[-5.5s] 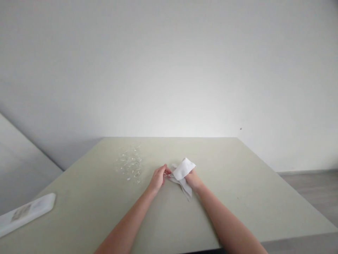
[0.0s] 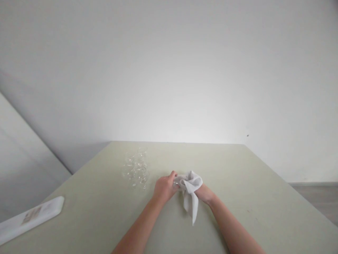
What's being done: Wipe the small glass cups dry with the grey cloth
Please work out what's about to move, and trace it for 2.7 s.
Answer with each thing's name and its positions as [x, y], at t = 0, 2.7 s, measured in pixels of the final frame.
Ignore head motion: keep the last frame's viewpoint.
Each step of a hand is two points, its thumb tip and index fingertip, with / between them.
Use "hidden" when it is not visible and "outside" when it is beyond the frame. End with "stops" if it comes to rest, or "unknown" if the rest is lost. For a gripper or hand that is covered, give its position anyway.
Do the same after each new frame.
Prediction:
small clear stemmed glass: [180, 183] [174, 177]
left hand: [176, 185]/[176, 178] [178, 178]/[177, 169]

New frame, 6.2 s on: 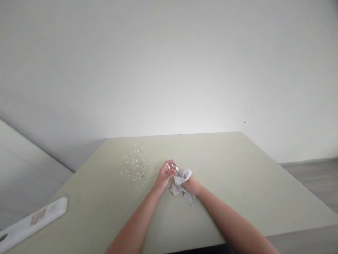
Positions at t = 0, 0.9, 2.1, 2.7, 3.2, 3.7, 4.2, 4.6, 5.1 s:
grey cloth: hidden [180, 186] [184, 175] [182, 180] [181, 181] [182, 183] [181, 182] [177, 203] [178, 207]
small clear stemmed glass: [174, 169] [174, 168] [168, 165] [171, 164] [169, 163] [167, 164] [168, 163] [171, 163] [177, 168]
left hand: [174, 170]/[173, 163] [175, 170]/[175, 162] [165, 163]/[165, 157] [173, 168]/[167, 157] [171, 165]/[165, 156] [164, 160]/[162, 158] [166, 161]/[162, 156] [172, 165]/[166, 156] [181, 172]/[176, 161]

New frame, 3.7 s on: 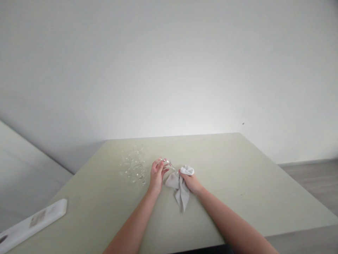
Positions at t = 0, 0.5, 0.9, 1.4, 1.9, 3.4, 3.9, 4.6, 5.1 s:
grey cloth: [181, 184] [180, 183] [176, 204] [177, 208] [177, 208] [185, 214] [177, 200] [182, 171] [181, 179]
small clear stemmed glass: [166, 165] [167, 164] [170, 165] [176, 169] [178, 169] [199, 155] [202, 153] stops
left hand: [163, 161]/[162, 159] [165, 163]/[162, 158] [172, 166]/[165, 158] [180, 173]/[175, 162] [181, 173]/[176, 162] [201, 164]/[201, 160] [205, 161]/[204, 155] [145, 186]/[136, 184] [151, 176]/[145, 175]
right hand: [179, 171]/[177, 173] [178, 172]/[176, 175] [169, 205]/[167, 201] [171, 214]/[168, 206] [171, 209]/[169, 203] [175, 190]/[177, 198] [188, 183]/[184, 182] [181, 179]/[179, 178] [178, 185]/[176, 178]

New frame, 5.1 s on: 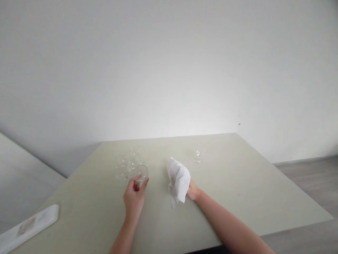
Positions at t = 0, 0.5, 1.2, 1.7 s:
grey cloth: [178, 180] [182, 179] [177, 188] hidden
small clear stemmed glass: [141, 176] [177, 174] [171, 186] [168, 187]
left hand: [148, 178]/[142, 177] [170, 177]/[174, 171] [162, 180]/[167, 178] [167, 190]/[171, 177]
right hand: [176, 186]/[174, 180] [174, 183]/[175, 172] [178, 172]/[175, 173] unknown

